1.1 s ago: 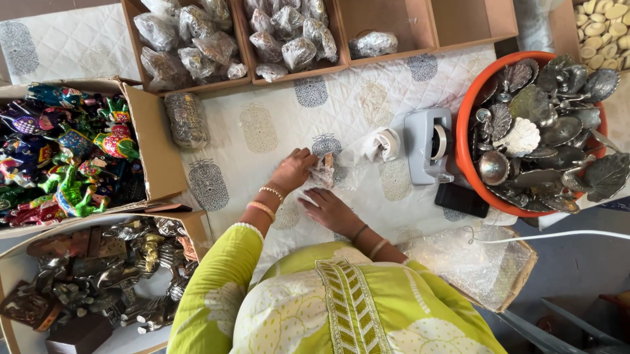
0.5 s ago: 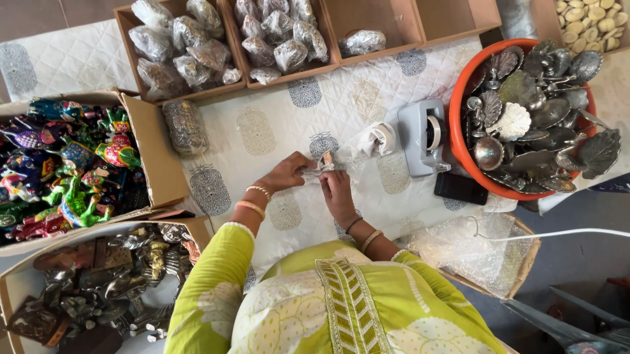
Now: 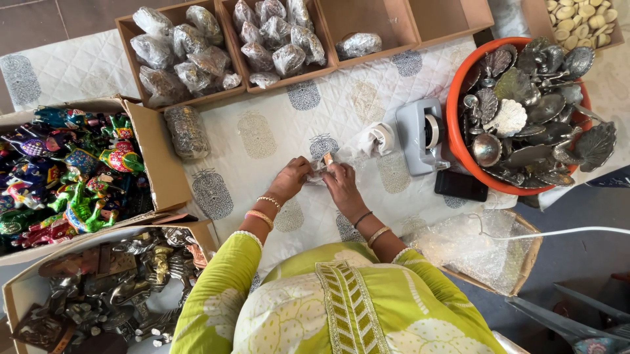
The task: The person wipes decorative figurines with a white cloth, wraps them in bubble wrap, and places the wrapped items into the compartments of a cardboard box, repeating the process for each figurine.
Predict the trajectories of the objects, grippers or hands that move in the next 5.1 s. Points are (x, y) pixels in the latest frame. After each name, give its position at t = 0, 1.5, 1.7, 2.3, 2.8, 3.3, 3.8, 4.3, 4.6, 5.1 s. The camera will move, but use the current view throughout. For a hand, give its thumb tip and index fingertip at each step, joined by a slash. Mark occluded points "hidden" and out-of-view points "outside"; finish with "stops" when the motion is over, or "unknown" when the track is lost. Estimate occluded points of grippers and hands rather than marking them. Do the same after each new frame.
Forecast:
small orange-brown figurine: (326, 162) (327, 164) (328, 164) (325, 167) (322, 168) (322, 169) (321, 171) stops
small clear bubble wrap sheet: (321, 174) (331, 179) (330, 177) (329, 183) (333, 186) (333, 187) (328, 185) stops
left hand: (306, 179)/(311, 175) (308, 189)/(317, 173) (308, 189)/(317, 173) (306, 189)/(315, 172) (301, 188)/(328, 174) (300, 188)/(327, 174) (300, 189)/(327, 175) (297, 189)/(321, 173) (301, 183)/(307, 162) (306, 182)/(316, 169)
right hand: (325, 182)/(321, 173) (335, 175)/(337, 160) (328, 187)/(334, 165) (337, 164)/(325, 154) (327, 157)/(327, 155) (319, 161)/(321, 159) (326, 167)/(325, 164) (314, 158)/(317, 154) (323, 173)/(320, 170) (325, 182)/(320, 172)

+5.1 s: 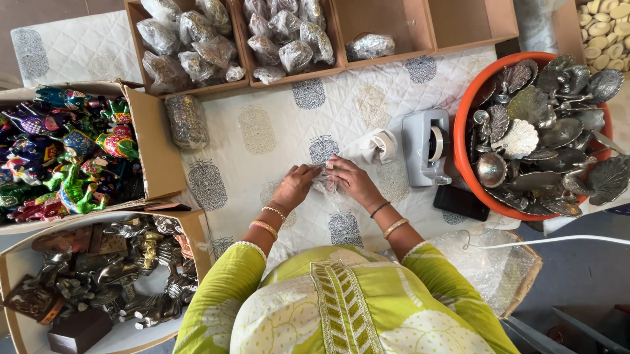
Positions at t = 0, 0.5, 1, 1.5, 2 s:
left hand: (310, 181)/(321, 168) (319, 179)/(322, 174) (325, 182)/(324, 174) stops
right hand: (329, 182)/(325, 171) (332, 172)/(337, 162) (335, 175)/(334, 168) (338, 216)/(349, 190) (338, 181)/(345, 164)

